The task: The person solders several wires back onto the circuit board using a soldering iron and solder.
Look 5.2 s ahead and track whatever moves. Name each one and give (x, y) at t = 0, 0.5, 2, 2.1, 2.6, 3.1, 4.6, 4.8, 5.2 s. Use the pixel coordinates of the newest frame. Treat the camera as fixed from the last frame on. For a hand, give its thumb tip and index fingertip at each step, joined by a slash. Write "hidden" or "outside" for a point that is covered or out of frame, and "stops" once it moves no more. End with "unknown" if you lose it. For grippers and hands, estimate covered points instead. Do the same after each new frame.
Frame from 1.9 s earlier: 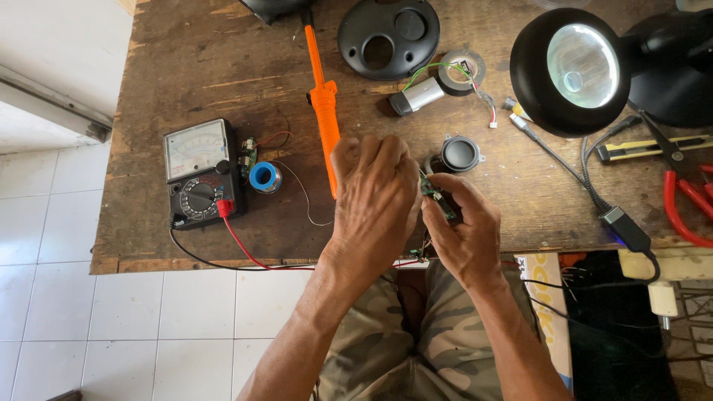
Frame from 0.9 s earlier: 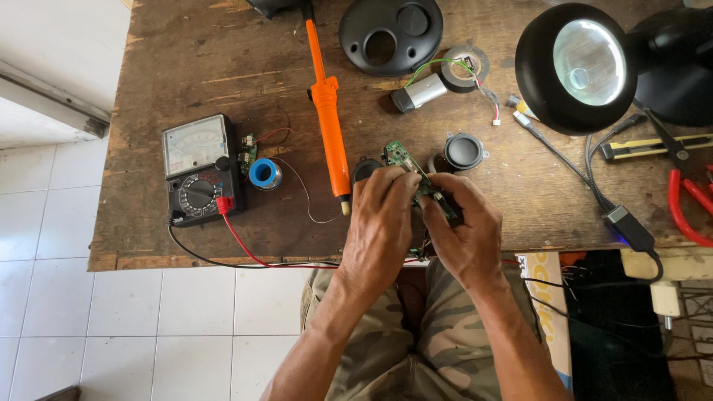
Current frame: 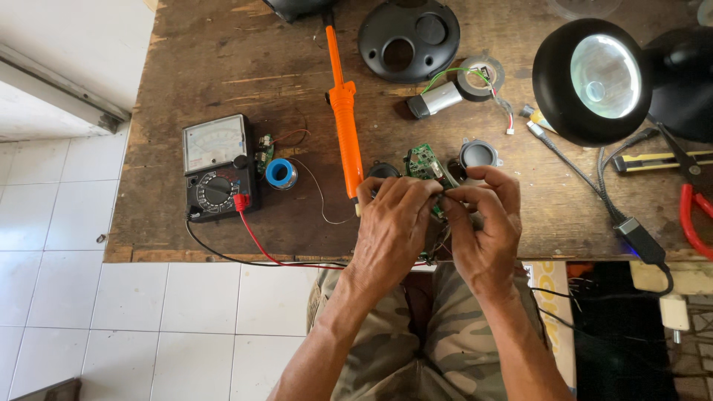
left hand: (434, 199)/(442, 192) (443, 198)/(442, 199) (432, 186)/(429, 188) (431, 187)/(429, 187) (426, 185)/(426, 186) stops
right hand: (449, 196)/(449, 196) (458, 194)/(453, 194) (441, 194)/(443, 176) (441, 194)/(442, 176) (441, 193)/(441, 175) (439, 193)/(440, 173) (439, 189)/(440, 162) (440, 189)/(440, 162) (440, 195)/(449, 162)

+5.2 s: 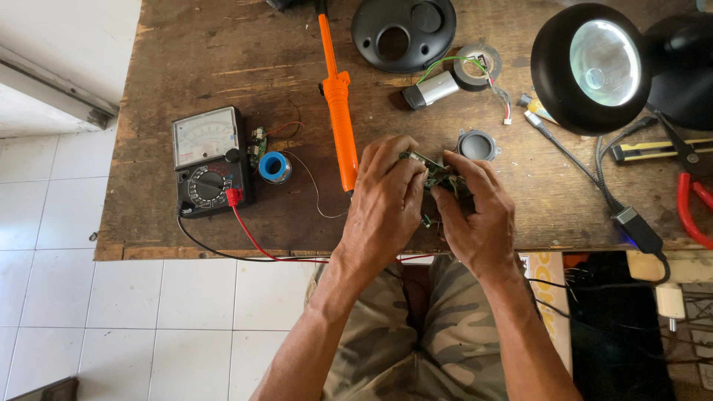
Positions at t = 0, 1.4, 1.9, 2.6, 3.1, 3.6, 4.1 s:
green circuit board: (435, 172) (437, 176) (432, 184) (425, 191) (435, 179) (434, 174) (440, 175)
left hand: (424, 171)/(421, 173) (425, 174)/(423, 177) (423, 199)/(421, 198) (412, 208)/(411, 208) (428, 184)/(426, 179) (428, 179)/(429, 176) (428, 173)/(428, 173)
right hand: (437, 187)/(447, 152) (441, 186)/(441, 158) (440, 191)/(453, 192) (422, 205)/(436, 201) (454, 181)/(450, 169) (445, 176)/(444, 171) (458, 162)/(457, 154)

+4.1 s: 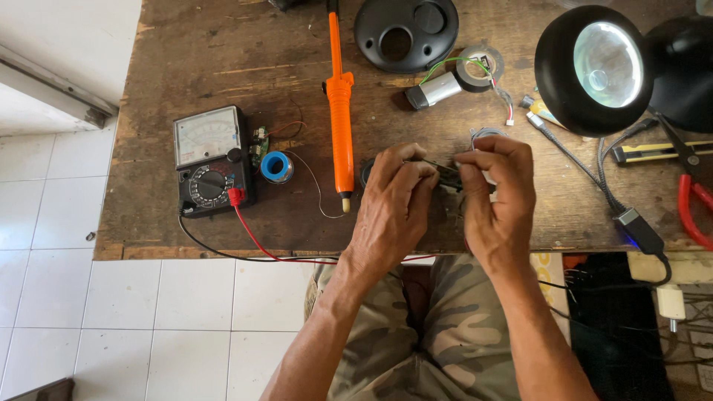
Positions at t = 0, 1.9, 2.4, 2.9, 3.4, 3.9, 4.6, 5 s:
left hand: (434, 173)/(434, 173) (434, 175)/(439, 166) (445, 182)/(444, 184) (439, 180)/(441, 173) (437, 182)/(440, 183) stops

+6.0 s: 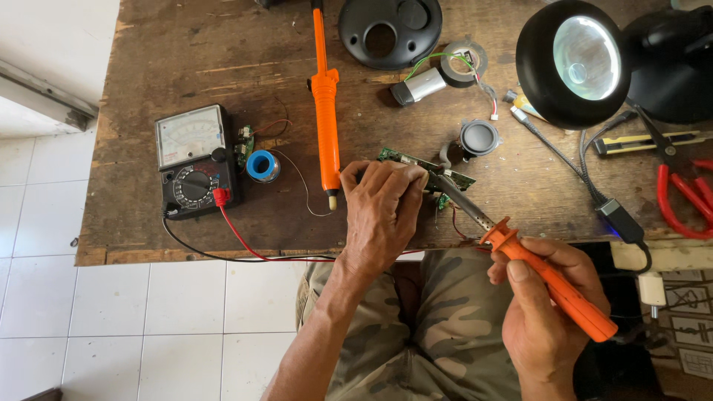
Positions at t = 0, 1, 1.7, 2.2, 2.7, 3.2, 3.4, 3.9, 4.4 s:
orange-handled soldering iron: (521, 255) (522, 255) (535, 239) (464, 158) (463, 158) (460, 162) stops
left hand: (423, 177)/(426, 179) (423, 177)/(425, 180) (423, 180)/(425, 179) (422, 181)/(420, 176) (420, 179)/(416, 176) (419, 181)/(412, 181) (418, 179)/(409, 182) stops
right hand: (519, 266)/(531, 245) (521, 267)/(532, 246) (525, 257)/(550, 232) (449, 174)/(445, 157) (447, 175)/(444, 158) (448, 178)/(441, 161) stops

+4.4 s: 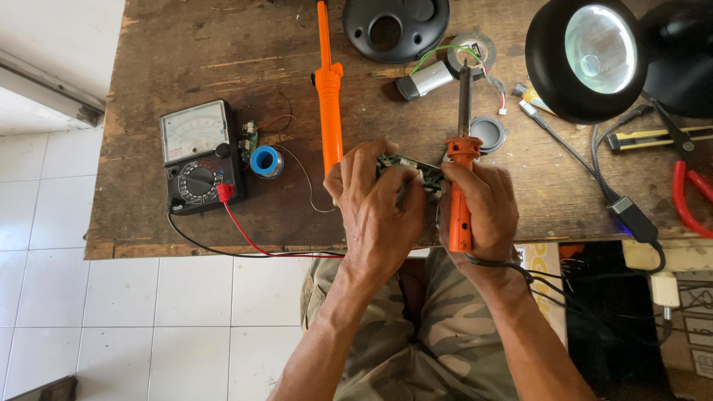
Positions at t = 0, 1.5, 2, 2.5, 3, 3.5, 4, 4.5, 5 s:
orange-handled soldering iron: (461, 162) (461, 166) (462, 167) (461, 167) (463, 166) (461, 166) (471, 166) (529, 254) (510, 257)
left hand: (416, 175)/(411, 184) (421, 172)/(418, 170) (416, 171)/(418, 170) (422, 167)/(415, 168) (423, 177)/(412, 171) (420, 172)/(414, 173) (421, 174)/(419, 172) (419, 178)/(419, 177) (419, 179)/(419, 178)
right hand: (448, 179)/(442, 162) (444, 185)/(442, 168) (443, 185)/(443, 168) (443, 186)/(444, 169) (445, 185)/(444, 168) (446, 186)/(444, 168) (447, 191)/(457, 169) (524, 267)/(546, 244) (506, 266)/(519, 249)

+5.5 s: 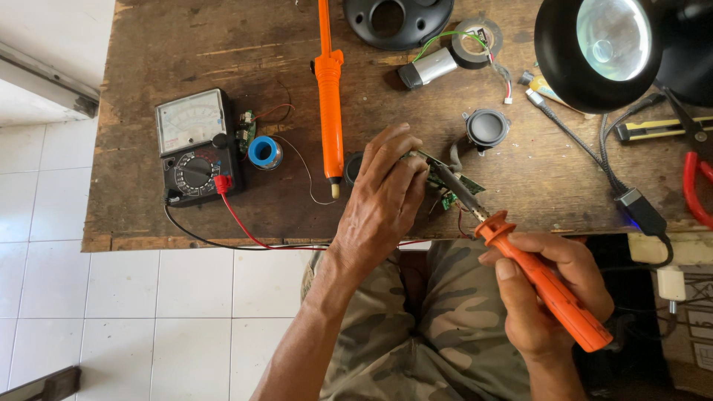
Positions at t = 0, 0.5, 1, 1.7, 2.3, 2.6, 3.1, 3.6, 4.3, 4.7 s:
orange-handled soldering iron: (513, 252) (510, 253) (513, 251) (516, 252) (526, 255) (521, 252) (527, 245) (530, 242) (492, 146) (475, 154)
right hand: (506, 261)/(521, 244) (502, 264)/(515, 246) (507, 267)/(519, 245) (508, 264)/(520, 245) (518, 268)/(533, 249) (512, 263)/(525, 245) (523, 259)/(535, 236) (527, 257)/(538, 234) (471, 172)/(481, 147) (462, 174)/(463, 155)

